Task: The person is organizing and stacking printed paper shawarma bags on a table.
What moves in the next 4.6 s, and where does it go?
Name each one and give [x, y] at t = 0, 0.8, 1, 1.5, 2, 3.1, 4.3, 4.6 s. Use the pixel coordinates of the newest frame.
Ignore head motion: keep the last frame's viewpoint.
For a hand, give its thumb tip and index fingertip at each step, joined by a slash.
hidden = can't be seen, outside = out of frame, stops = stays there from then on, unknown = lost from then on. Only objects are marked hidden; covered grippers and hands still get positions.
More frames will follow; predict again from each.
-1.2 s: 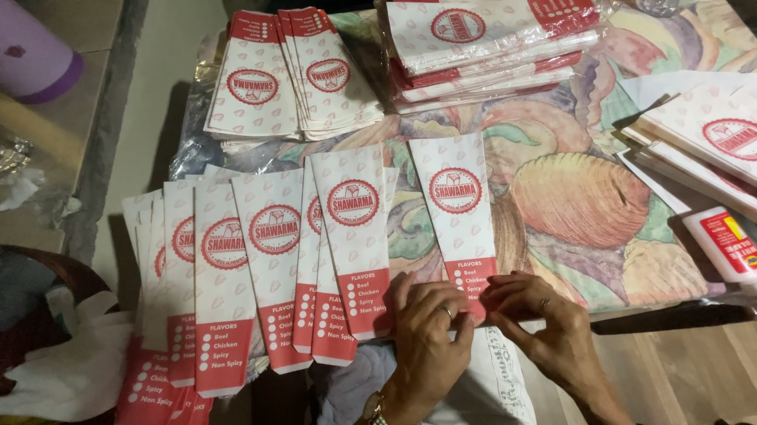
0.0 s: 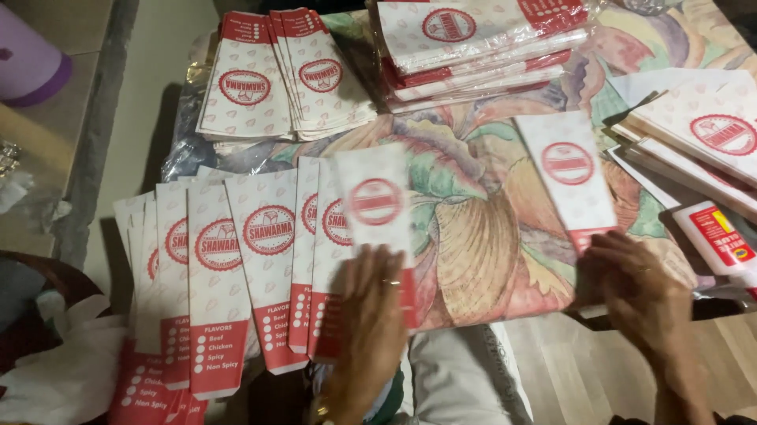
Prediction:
red and white shawarma paper bag: [576, 197] [614, 200] stops
red and white shawarma paper bag: [378, 234] [431, 224] [432, 226] [431, 226] [432, 226] [565, 206] stops
left hand: [398, 309]/[399, 250] [442, 329]/[441, 305] [446, 324]/[443, 310] [439, 309]/[439, 300] [427, 314]/[439, 293] [581, 299]/[590, 267] [452, 285]/[477, 267] [353, 306]/[386, 252]
right hand: [598, 276]/[589, 249] [455, 331]/[450, 310] [461, 330]/[458, 317] [457, 315]/[463, 316] [451, 317]/[457, 304] [626, 276]/[625, 264] [647, 277]/[647, 267] [620, 273]/[629, 259]

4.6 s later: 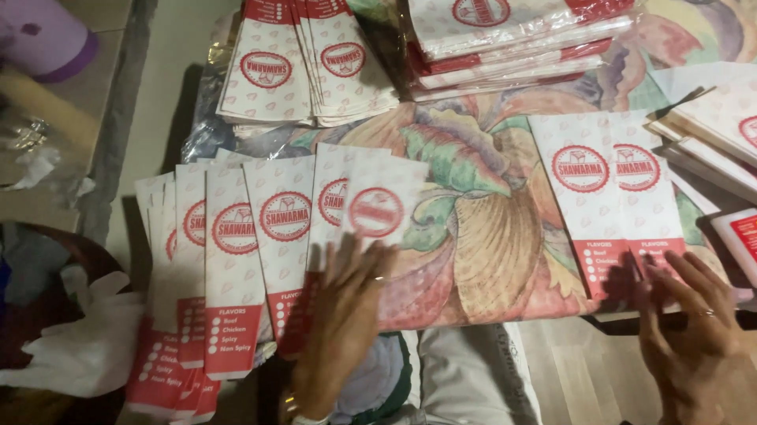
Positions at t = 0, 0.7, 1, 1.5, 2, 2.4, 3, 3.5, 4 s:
red and white shawarma paper bag: [361, 246] [445, 222] [446, 225] [446, 225] [451, 224] [512, 208] [531, 214] stops
red and white shawarma paper bag: [323, 234] [323, 234] [323, 234] [323, 234] [323, 234] [323, 234] [323, 234] [346, 238] [397, 237]
left hand: [363, 300]/[399, 247] [454, 313]/[450, 299] [456, 324]/[451, 317] [452, 311]/[451, 310] [440, 311]/[454, 286] [514, 295]/[528, 274] [536, 304]/[549, 272] [348, 302]/[371, 249] [411, 288]/[441, 264]
right hand: [645, 281]/[656, 267] [469, 333]/[463, 314] [473, 333]/[467, 319] [467, 315]/[471, 309] [512, 310]/[499, 302] [590, 293]/[592, 281] [594, 293]/[596, 280] [568, 302]/[566, 285] [550, 306]/[539, 288]

